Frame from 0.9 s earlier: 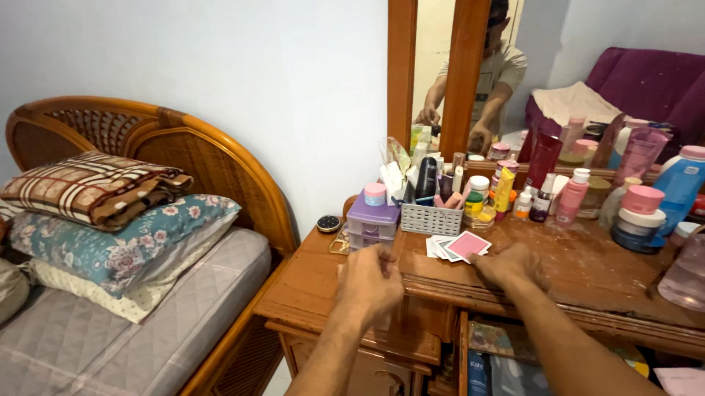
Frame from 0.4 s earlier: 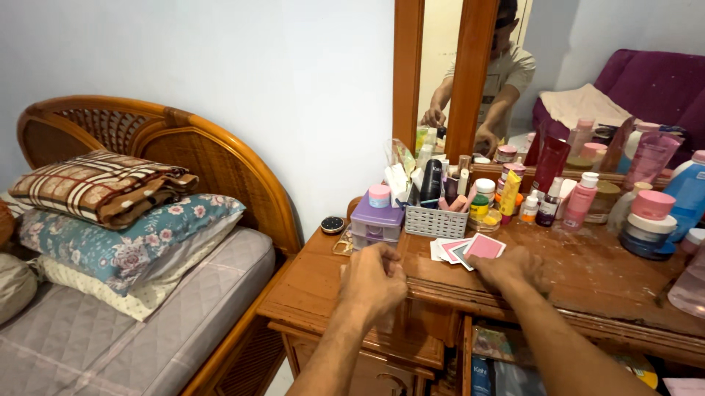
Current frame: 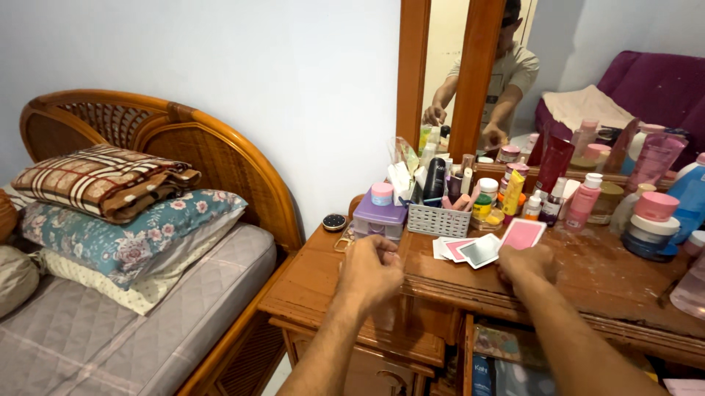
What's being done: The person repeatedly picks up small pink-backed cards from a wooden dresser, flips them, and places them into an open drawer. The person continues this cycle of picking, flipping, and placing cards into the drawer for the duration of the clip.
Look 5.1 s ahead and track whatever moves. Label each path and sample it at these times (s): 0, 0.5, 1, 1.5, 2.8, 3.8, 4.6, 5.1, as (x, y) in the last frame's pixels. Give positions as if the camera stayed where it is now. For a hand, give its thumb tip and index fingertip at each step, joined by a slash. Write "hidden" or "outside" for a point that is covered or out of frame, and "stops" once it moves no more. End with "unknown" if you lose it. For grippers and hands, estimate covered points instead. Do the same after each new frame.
pink-backed playing card: (522, 236) (431, 202) (353, 236) (319, 247) (278, 275) (294, 250) (308, 258) (339, 274)
left hand: (394, 260)/(393, 253) (386, 229)/(375, 234) (328, 223)/(337, 223) (303, 234)/(303, 217) (262, 248)/(250, 240) (268, 249)/(263, 248) (289, 250)/(279, 243) (328, 269)/(325, 245)
right hand: (505, 251)/(509, 265) (441, 222)/(437, 226) (349, 216)/(353, 209) (324, 236)/(325, 232) (285, 277)/(282, 274) (289, 258)/(286, 256) (303, 260)/(301, 258) (336, 256)/(334, 262)

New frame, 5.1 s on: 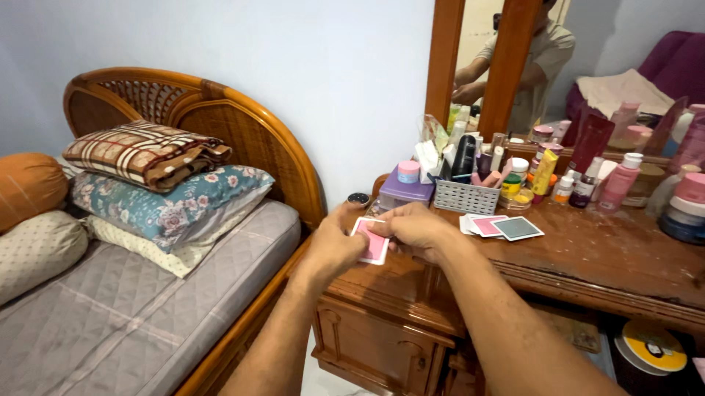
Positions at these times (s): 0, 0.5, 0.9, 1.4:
pink-backed playing card: (372, 241) (431, 280) (510, 346) outside
left hand: (363, 236)/(359, 214) (433, 266)/(426, 254) (511, 335)/(505, 313) outside/(517, 376)
right hand: (370, 225)/(367, 231) (442, 267)/(442, 262) (521, 333)/(518, 332) outside

